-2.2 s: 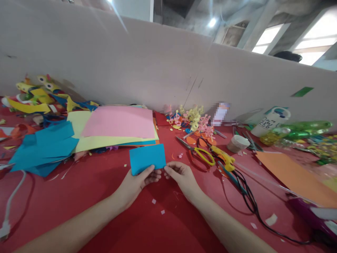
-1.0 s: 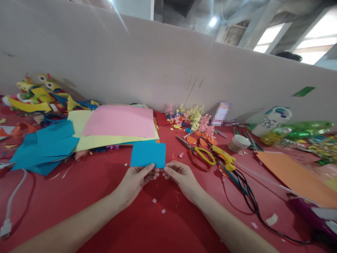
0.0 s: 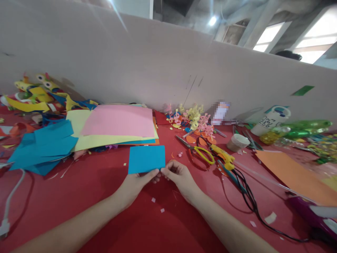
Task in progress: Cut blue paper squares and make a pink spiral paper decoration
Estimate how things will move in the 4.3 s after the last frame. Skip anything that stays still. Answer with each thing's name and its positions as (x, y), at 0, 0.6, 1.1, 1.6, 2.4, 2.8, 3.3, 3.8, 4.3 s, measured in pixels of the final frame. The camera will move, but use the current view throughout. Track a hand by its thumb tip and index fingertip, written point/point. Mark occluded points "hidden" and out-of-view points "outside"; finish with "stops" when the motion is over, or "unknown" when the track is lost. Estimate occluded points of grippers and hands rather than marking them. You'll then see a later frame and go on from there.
left hand: (157, 169)/(158, 169) (158, 169)/(157, 170) (162, 175)/(159, 169) (160, 175)/(161, 170) (160, 175)/(162, 171) (159, 174)/(158, 178) (160, 175)/(161, 174) (160, 174)/(159, 176) (159, 171)/(158, 177)

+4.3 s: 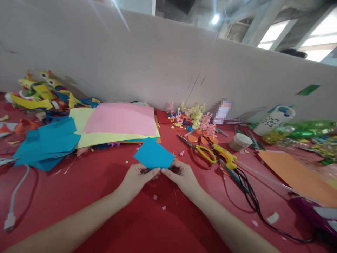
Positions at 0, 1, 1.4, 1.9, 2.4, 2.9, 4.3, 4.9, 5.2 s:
small blue paper square: (154, 154) (156, 154) (159, 155) (160, 155) (161, 157) (163, 158) (164, 161) stops
right hand: (163, 170)/(165, 173) (163, 170)/(164, 169) (164, 169)/(165, 170) (162, 172)/(165, 176) (162, 172)/(167, 177) (160, 173)/(162, 179) (159, 176)/(163, 181) (158, 178)/(159, 180) (158, 178)/(161, 182)

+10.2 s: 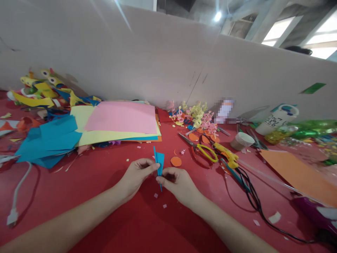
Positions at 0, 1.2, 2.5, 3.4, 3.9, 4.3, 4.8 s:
yellow hot glue gun: (227, 155) (227, 155) (227, 155) (232, 145) (234, 140) (200, 168) (190, 170)
left hand: (160, 165)/(155, 172) (162, 166)/(154, 173) (163, 169)/(161, 173) (161, 167)/(161, 167) (163, 168)/(159, 170) (161, 168)/(159, 170) (162, 168)/(159, 172)

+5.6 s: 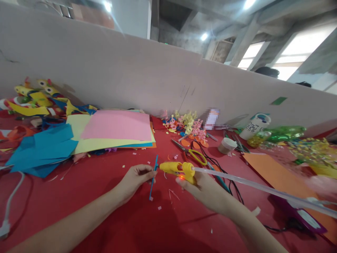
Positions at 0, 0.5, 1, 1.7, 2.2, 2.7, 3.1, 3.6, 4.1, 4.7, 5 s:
small blue paper square: (154, 176) (154, 176) (153, 177) (154, 177) (155, 179) (157, 185) (156, 185) (156, 183) (156, 183) (155, 183) (156, 186)
yellow hot glue gun: (179, 169) (205, 156) (216, 150) (218, 157) stops
left hand: (158, 172)/(155, 177) (157, 172)/(155, 176) (157, 172)/(155, 175) (157, 172)/(154, 176) (159, 175)/(158, 178) (161, 182)/(158, 187) (161, 182)/(159, 186) (160, 181)/(156, 184) (160, 182)/(157, 183) (161, 179)/(158, 186) (161, 179)/(161, 183)

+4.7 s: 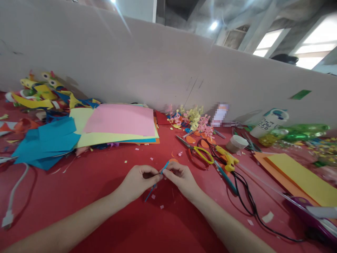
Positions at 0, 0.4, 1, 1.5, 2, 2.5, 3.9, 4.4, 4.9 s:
small blue paper square: (157, 181) (158, 184) (159, 182) (159, 182) (160, 182) (160, 181) (153, 161) (146, 146) (143, 139)
scissors with yellow and red handles: (195, 151) (195, 151) (195, 151) (195, 151) (195, 151) (195, 151) (195, 150) (189, 157) (177, 171)
left hand: (164, 177)/(160, 183) (164, 177)/(163, 181) (164, 180)/(164, 180) (165, 181)/(162, 183) (164, 181)/(162, 182) (164, 178)/(165, 178) (153, 158)/(151, 157) (144, 146)/(141, 145) (139, 142)/(140, 138)
right hand: (163, 171)/(164, 178) (164, 169)/(163, 176) (163, 171)/(163, 174) (163, 172)/(165, 176) (163, 173)/(164, 179) (168, 166)/(163, 174) (199, 156)/(200, 155) unknown

